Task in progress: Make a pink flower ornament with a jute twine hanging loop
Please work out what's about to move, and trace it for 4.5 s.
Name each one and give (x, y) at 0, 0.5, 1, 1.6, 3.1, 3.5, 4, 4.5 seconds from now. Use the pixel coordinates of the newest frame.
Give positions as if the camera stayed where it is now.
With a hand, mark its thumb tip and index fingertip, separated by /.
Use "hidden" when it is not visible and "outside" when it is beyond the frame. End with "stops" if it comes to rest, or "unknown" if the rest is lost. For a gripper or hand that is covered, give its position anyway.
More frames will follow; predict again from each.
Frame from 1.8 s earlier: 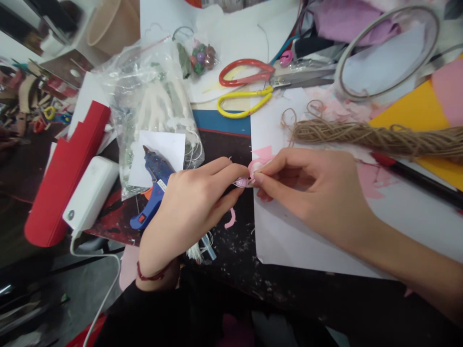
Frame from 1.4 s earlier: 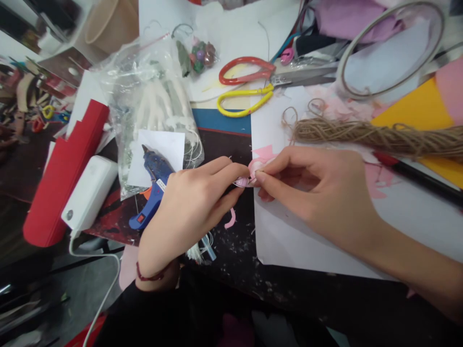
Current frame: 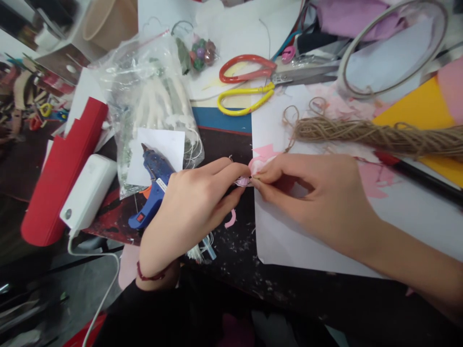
pink flower ornament with bell and jute twine: (252, 174) (252, 175) (252, 175) (252, 176) (262, 195) (263, 195) (261, 201) (250, 201)
left hand: (241, 186)/(249, 178) (243, 185)/(249, 176) (243, 187)/(249, 177) (246, 186)/(249, 177) (265, 192)/(255, 197) (255, 180)/(245, 201) (244, 173)/(235, 203) (239, 176)/(246, 191)
right hand: (260, 183)/(265, 199) (260, 185)/(270, 202) (261, 185)/(272, 202) (260, 184)/(271, 201) (255, 177)/(275, 198) (253, 173)/(277, 197) (248, 194)/(255, 191) (254, 195)/(254, 199)

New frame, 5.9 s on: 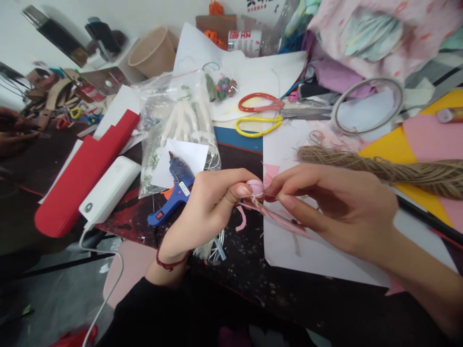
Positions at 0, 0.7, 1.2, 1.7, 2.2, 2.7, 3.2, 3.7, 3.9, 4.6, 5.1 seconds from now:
pink flower ornament with bell and jute twine: (269, 207) (279, 200) hidden hidden hidden hidden hidden hidden hidden hidden hidden
left hand: (257, 184)/(261, 200) (265, 173)/(261, 198) unknown
right hand: (280, 205)/(276, 204) (290, 164)/(286, 170) unknown

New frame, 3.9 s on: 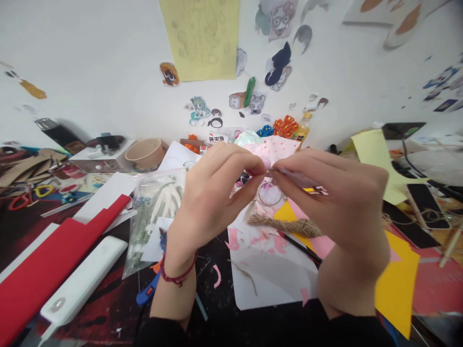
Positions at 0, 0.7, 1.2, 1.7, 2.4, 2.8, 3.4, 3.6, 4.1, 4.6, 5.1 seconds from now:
pink flower ornament with bell and jute twine: (275, 172) (290, 180) (292, 181) (277, 197) (249, 202) (258, 196) (262, 200) (261, 201) (265, 236) (267, 253) (266, 262)
left hand: (257, 171)/(264, 176) (263, 167)/(271, 173) (265, 171)/(275, 155) (272, 172)/(289, 141) (246, 183)/(254, 190) (282, 201)/(272, 200) (288, 202)/(275, 210) (280, 200)/(274, 205) (261, 194)/(260, 199) (283, 216)/(278, 223) (279, 221)/(274, 232)
right hand: (279, 172)/(278, 179) (275, 175)/(274, 178) (331, 163)/(286, 169) (263, 173)/(266, 152) (284, 201)/(281, 173) (281, 218)/(295, 182) (274, 220)/(308, 203) (275, 215)/(302, 203) (276, 199)/(280, 193) (277, 214)/(289, 205) (276, 225)/(282, 210)

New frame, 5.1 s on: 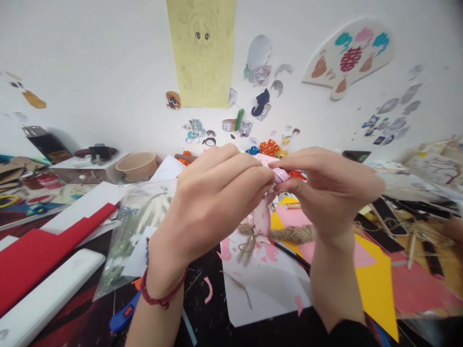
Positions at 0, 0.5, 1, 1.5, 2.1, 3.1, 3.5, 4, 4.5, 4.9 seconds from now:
pink flower ornament with bell and jute twine: (263, 212) (261, 214) (273, 218) (274, 220) (270, 223) (272, 227) (273, 231) (275, 230) (274, 211) (252, 231)
left hand: (271, 179)/(268, 191) (264, 178)/(269, 189) (269, 179)/(272, 190) (269, 181)/(271, 190) (269, 183)/(277, 191) (266, 185)/(270, 192) (268, 186)/(274, 195) (271, 186)/(278, 194) (277, 203)/(276, 183) (218, 267)/(220, 261)
right hand: (268, 184)/(272, 170) (269, 187)/(271, 165) (270, 191)/(273, 165) (272, 191)/(275, 167) (274, 186)/(270, 185) (274, 196)/(271, 185) (277, 201)/(276, 192) (280, 203)/(278, 189) (276, 195)/(287, 177) (258, 221)/(261, 208)

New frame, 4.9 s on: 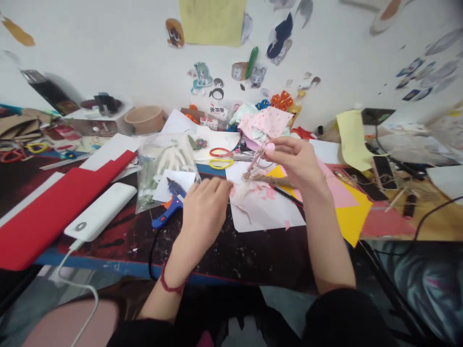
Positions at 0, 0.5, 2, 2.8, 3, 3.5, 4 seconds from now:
pink flower ornament with bell and jute twine: (257, 164) (244, 182) stops
left hand: (228, 187)/(229, 185) (205, 205)/(203, 208) (242, 193)/(245, 189) stops
right hand: (263, 154)/(267, 144) (253, 168)/(253, 166) (249, 189)/(255, 176) (247, 190)/(253, 180) (246, 192)/(253, 179) (247, 193)/(254, 179) (247, 193)/(250, 184)

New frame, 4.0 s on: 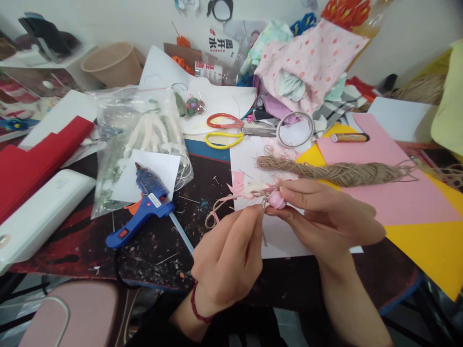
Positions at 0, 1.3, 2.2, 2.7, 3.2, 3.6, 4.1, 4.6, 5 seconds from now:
pink flower ornament with bell and jute twine: (256, 194) (254, 196) (252, 196) (250, 197) (250, 194) (250, 196) (251, 196) (249, 197) (246, 198)
right hand: (266, 206)/(277, 199) (267, 203)/(272, 211) (269, 203)/(272, 214) (264, 207)/(265, 214) (263, 205)/(273, 196) (262, 206)/(273, 196) (259, 208)/(270, 200) (261, 205)/(267, 212) (263, 206)/(261, 214)

